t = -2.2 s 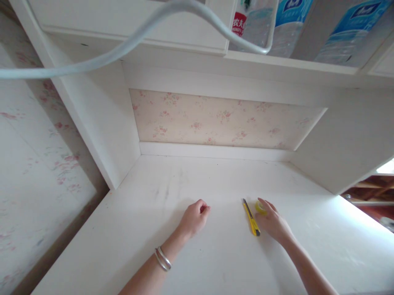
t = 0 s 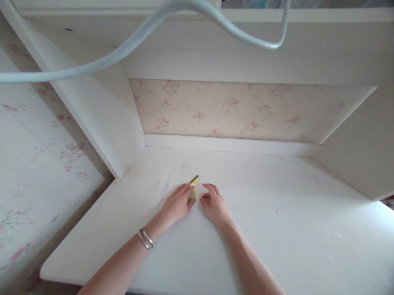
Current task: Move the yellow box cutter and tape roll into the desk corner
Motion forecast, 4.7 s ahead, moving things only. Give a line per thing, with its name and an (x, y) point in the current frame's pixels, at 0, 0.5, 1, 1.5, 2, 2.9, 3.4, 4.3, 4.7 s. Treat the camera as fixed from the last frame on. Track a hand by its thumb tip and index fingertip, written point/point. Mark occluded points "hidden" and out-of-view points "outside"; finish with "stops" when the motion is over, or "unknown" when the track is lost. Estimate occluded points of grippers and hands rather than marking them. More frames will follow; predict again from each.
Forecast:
yellow box cutter: (193, 182) (160, 162) (157, 166) (161, 163) (158, 156) (157, 158) (151, 160) stops
yellow tape roll: (193, 194) (157, 171) (161, 170) (161, 171) (160, 164) (155, 167) stops
left hand: (193, 198)/(196, 188) (161, 176)/(160, 167) unknown
right hand: (205, 200)/(202, 186) (203, 198)/(200, 191) (204, 193)/(202, 190) (206, 192)/(204, 190) (206, 191)/(204, 190) (208, 193)/(204, 190) (206, 193)/(202, 192) (196, 212)/(190, 203) (196, 212)/(190, 203)

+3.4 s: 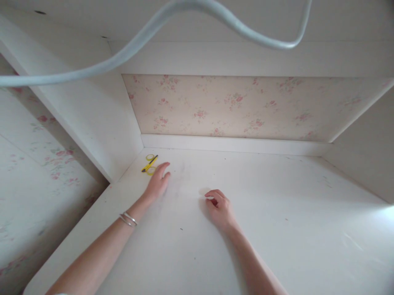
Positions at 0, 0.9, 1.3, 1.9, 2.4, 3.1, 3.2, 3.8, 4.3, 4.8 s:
left hand: (167, 173)/(169, 164) (209, 211)/(217, 213) stops
right hand: (209, 201)/(204, 200) (198, 222)/(191, 211) stops

